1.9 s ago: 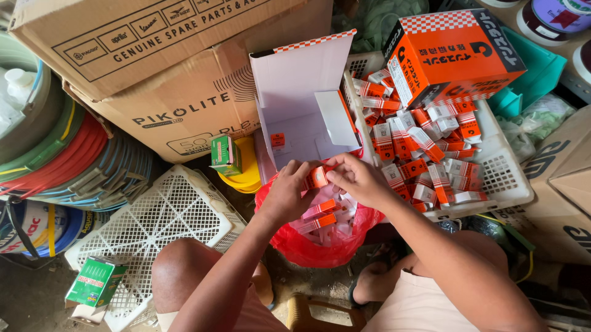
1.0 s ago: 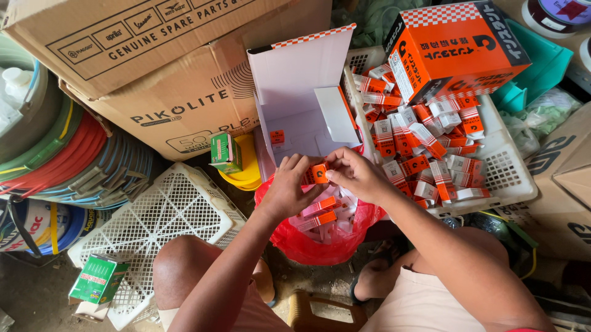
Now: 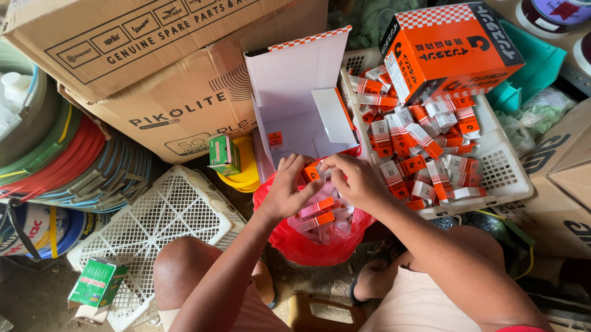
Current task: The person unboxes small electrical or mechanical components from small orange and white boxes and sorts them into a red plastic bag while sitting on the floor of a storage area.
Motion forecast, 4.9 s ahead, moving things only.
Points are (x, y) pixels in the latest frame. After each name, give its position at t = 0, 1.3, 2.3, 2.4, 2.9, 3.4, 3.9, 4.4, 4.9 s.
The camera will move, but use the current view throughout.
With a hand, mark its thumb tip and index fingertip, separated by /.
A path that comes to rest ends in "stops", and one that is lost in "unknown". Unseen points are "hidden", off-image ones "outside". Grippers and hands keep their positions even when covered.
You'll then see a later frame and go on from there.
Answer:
small orange and white glue box: (314, 172) (316, 186) (305, 162) (305, 162) (307, 163) (306, 164) stops
left hand: (322, 184)/(315, 169) (306, 173)/(309, 162) (314, 177)/(306, 147) (314, 177)/(305, 147) (315, 177)/(308, 148) (313, 178)/(307, 150) stops
right hand: (336, 167)/(323, 167) (312, 204)/(309, 161) (317, 211)/(308, 203) (318, 206)/(309, 198) (322, 182)/(324, 180) (304, 210)/(305, 207) (305, 209)/(309, 205) (301, 206)/(301, 200) (304, 203)/(302, 203)

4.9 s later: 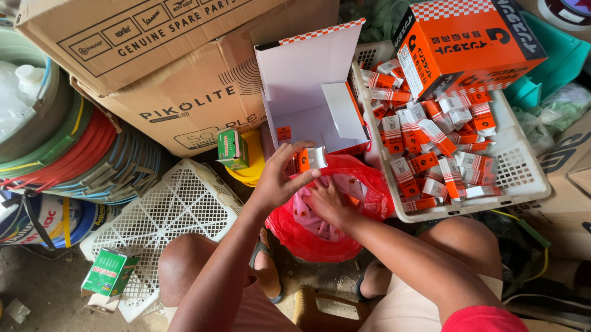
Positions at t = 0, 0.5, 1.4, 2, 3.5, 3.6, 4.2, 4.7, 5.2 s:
small orange and white glue box: (311, 160) (309, 160) (307, 157) (312, 163) (310, 184) (309, 187) (310, 183) (321, 169) (324, 167)
left hand: (318, 172)/(314, 143) (317, 173)/(311, 145) (315, 170)/(308, 143) (323, 176)/(313, 146) (317, 202)/(308, 165) (318, 205)/(310, 168) (318, 198)/(311, 169) (329, 180)/(323, 158) (332, 179)/(326, 155)
right hand: (311, 199)/(309, 198) (309, 198)/(307, 197) (325, 191)/(326, 192) (341, 149)/(337, 147) (334, 206)/(337, 207) (335, 212)/(335, 211) (325, 204)/(321, 192) (327, 182)/(322, 153) (331, 169)/(332, 138)

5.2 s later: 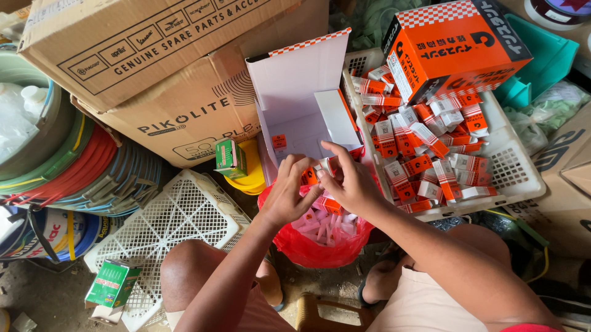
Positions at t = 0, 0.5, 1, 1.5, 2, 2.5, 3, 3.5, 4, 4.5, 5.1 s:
small orange and white glue box: (316, 172) (309, 167) (310, 168) (311, 166) (315, 163) (311, 168) (308, 163) (291, 116) (275, 120) (273, 118) (270, 113)
left hand: (324, 184)/(317, 161) (322, 177)/(311, 152) (318, 181)/(309, 153) (316, 180)/(308, 152) (315, 174)/(308, 150) (316, 167)/(304, 159) (312, 164)/(298, 155) (289, 171)/(271, 152) (292, 176)/(268, 154) (293, 178)/(270, 160) (292, 178)/(271, 160)
right hand: (322, 174)/(323, 144) (325, 167)/(311, 159) (322, 172)/(314, 157) (318, 175)/(311, 148) (319, 170)/(310, 147) (316, 177)/(312, 162) (315, 173)/(311, 155) (296, 123)/(294, 109) (286, 124)/(282, 118) (289, 125)/(287, 118) (279, 144)/(281, 135)

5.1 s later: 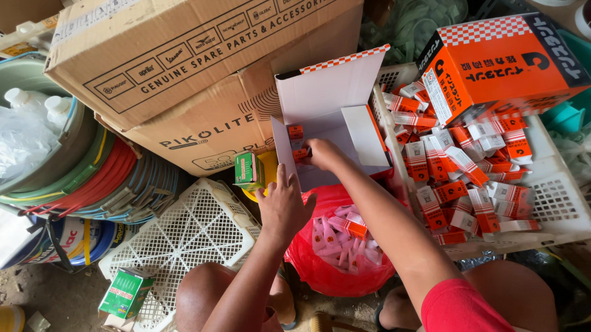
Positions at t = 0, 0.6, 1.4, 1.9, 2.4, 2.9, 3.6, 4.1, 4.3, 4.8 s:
small orange and white glue box: (301, 153) (298, 138) stops
small orange and white glue box: (356, 230) (356, 230) (356, 230) (350, 229) (355, 203) (348, 202) (349, 199) (355, 206) (351, 206) (336, 204)
left hand: (315, 200)/(293, 179) (315, 201)/(293, 181) (312, 198)/(292, 175) (317, 200)/(303, 176) (342, 224)/(346, 191) (353, 217)/(351, 186) (361, 214)/(350, 186) (359, 217)/(357, 197) (356, 216)/(352, 192) (341, 208)/(337, 207)
right hand: (301, 160)/(303, 149) (301, 142)/(304, 139) (311, 139)/(308, 126) (356, 233)/(351, 217) (355, 212)/(359, 197) (362, 203)/(355, 200) (357, 200)/(355, 192) (364, 206)/(353, 189) (372, 205)/(358, 187) (359, 207)/(345, 204)

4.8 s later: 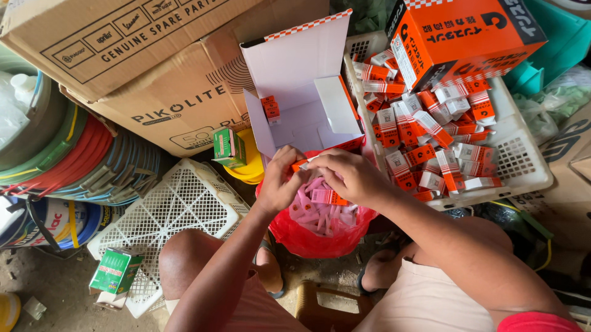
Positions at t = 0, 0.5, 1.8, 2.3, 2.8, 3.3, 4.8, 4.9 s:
small orange and white glue box: (303, 166) (284, 156) (290, 161) (291, 162) (301, 218) (294, 231) (295, 225) (297, 223)
left hand: (308, 171)/(305, 171) (275, 146)/(285, 159) (284, 151)/(291, 160) (284, 152)/(291, 160) (311, 206)/(307, 204) (307, 223)/(296, 219) (310, 216)/(297, 207) (311, 213)/(298, 206)
right hand: (323, 167)/(309, 165) (316, 190)/(314, 185) (301, 213)/(310, 195) (334, 172)/(338, 175) (320, 224)/(317, 215) (329, 199)/(334, 203) (316, 206)/(318, 210) (313, 205)/(317, 209)

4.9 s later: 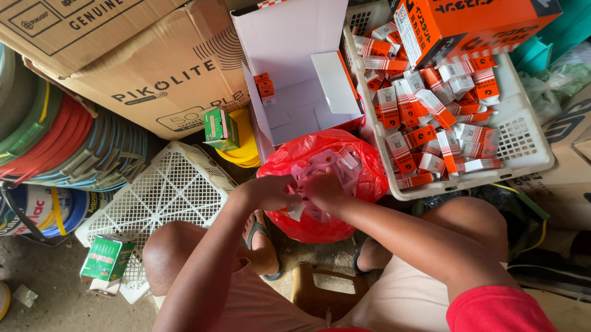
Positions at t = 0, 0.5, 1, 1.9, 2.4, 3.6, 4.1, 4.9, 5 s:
small orange and white glue box: (295, 208) (304, 182) (299, 163) (301, 166) (303, 166) (309, 144) (306, 146) (298, 162) (299, 163)
left hand: (309, 198)/(295, 190) (304, 174)/(307, 169) (290, 158)/(299, 158) (296, 161)/(309, 161) (288, 163)/(302, 162) (303, 142)/(313, 144) (310, 153)/(314, 136) (298, 144)/(309, 134) (298, 146)/(311, 138)
right hand: (310, 189)/(313, 192) (306, 181)/(311, 185) (310, 177)/(314, 177) (304, 167)/(308, 163) (311, 160)/(299, 149) (321, 145)/(316, 132) (318, 146)/(313, 136) (319, 154)/(307, 143) (321, 153)/(305, 135)

